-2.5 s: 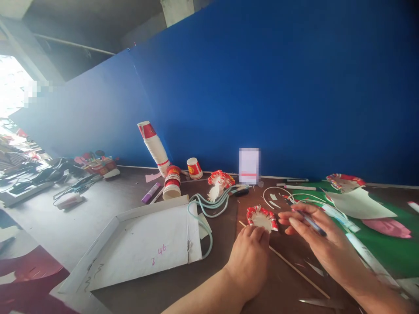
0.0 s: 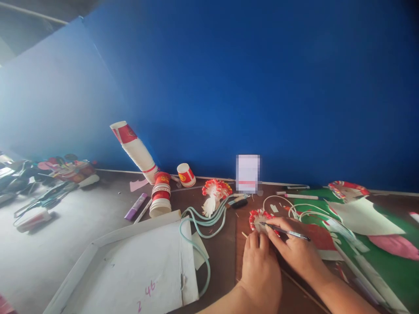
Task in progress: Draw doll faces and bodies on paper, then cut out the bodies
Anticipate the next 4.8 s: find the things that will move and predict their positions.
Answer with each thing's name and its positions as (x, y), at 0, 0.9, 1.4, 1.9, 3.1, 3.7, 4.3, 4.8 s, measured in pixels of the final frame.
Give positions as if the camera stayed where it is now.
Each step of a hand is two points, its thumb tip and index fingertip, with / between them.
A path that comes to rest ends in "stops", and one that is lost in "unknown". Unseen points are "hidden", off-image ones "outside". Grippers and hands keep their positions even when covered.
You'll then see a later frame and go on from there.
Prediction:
ballpoint pen: (285, 231) (286, 235) (286, 236) (286, 237) (306, 229) (297, 230) (296, 230) (286, 233)
right hand: (269, 226)/(267, 224) (269, 229)/(268, 228) (268, 229)/(268, 229) (267, 229)/(267, 229) (280, 221)/(280, 219) (275, 225)/(275, 221) (275, 225)/(275, 222) (268, 228)/(267, 227)

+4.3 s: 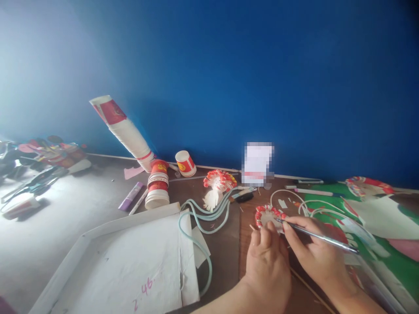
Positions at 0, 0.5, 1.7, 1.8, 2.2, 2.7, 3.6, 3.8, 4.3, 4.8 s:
ballpoint pen: (313, 234) (299, 234) (295, 233) (295, 233) (295, 234) (295, 234) (297, 233) (296, 233) (307, 235) (302, 234)
right hand: (287, 225)/(286, 221) (277, 227)/(276, 225) (275, 226)/(275, 227) (276, 226)/(275, 226) (276, 226)/(275, 226) (276, 226)/(276, 227) (277, 225)/(276, 227) (276, 225)/(275, 226) (284, 225)/(283, 223) (280, 225)/(279, 224)

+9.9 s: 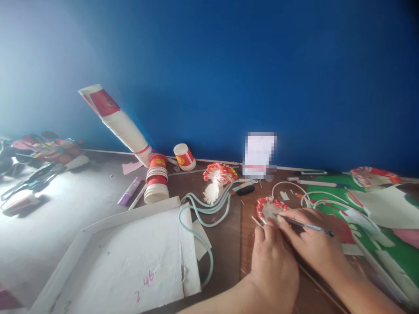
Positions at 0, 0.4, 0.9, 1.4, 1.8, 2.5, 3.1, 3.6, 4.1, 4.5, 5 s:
ballpoint pen: (302, 224) (302, 225) (309, 226) (321, 231) (314, 229) (307, 230) stops
right hand: (282, 217)/(282, 217) (281, 217)/(281, 217) (285, 216)/(285, 215) (293, 220)/(293, 219) (291, 219)/(291, 218) (285, 219)/(284, 219) stops

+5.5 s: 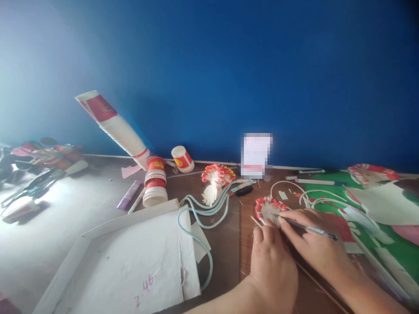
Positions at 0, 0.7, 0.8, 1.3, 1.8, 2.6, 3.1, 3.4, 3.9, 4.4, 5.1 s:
ballpoint pen: (304, 227) (304, 225) (304, 226) (305, 226) (305, 226) (305, 226) (305, 225) (305, 225) (305, 225) (315, 227) (301, 228)

